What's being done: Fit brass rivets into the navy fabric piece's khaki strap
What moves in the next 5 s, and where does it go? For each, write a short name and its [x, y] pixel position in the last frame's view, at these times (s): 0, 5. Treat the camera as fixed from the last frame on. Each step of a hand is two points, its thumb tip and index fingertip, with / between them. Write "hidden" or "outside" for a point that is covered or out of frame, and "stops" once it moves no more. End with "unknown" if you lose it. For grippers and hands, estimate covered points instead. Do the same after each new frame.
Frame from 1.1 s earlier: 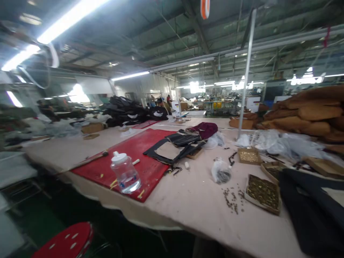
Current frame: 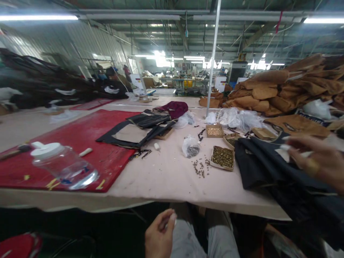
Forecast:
navy fabric piece with khaki strap: [290, 176] outside
left hand: [177, 214]/[173, 212] outside/[172, 244]
right hand: [287, 151]/[286, 141] [221, 237]/[213, 225]

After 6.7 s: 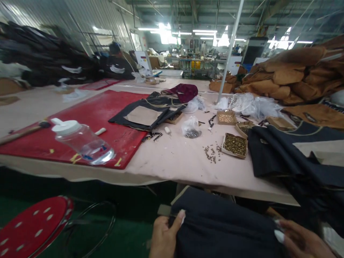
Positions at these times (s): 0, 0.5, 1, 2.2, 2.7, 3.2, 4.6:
navy fabric piece with khaki strap: hidden [196, 209] hidden [223, 225] [220, 218] [215, 224] [207, 239]
small brass rivet: hidden hidden hidden hidden [204, 198] [200, 204] hidden
small brass rivet: hidden hidden hidden hidden hidden [221, 166] [201, 208]

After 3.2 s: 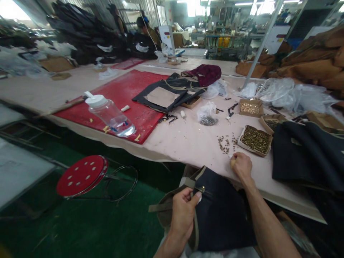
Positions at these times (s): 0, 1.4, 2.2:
navy fabric piece with khaki strap: [215, 211] [205, 223] [214, 220]
small brass rivet: [232, 157] [203, 193] hidden
left hand: [204, 193]/[202, 190] [205, 193]/[205, 192] [209, 195]/[209, 202]
right hand: [234, 157]/[233, 156] [211, 196]/[208, 195] [214, 192]/[216, 195]

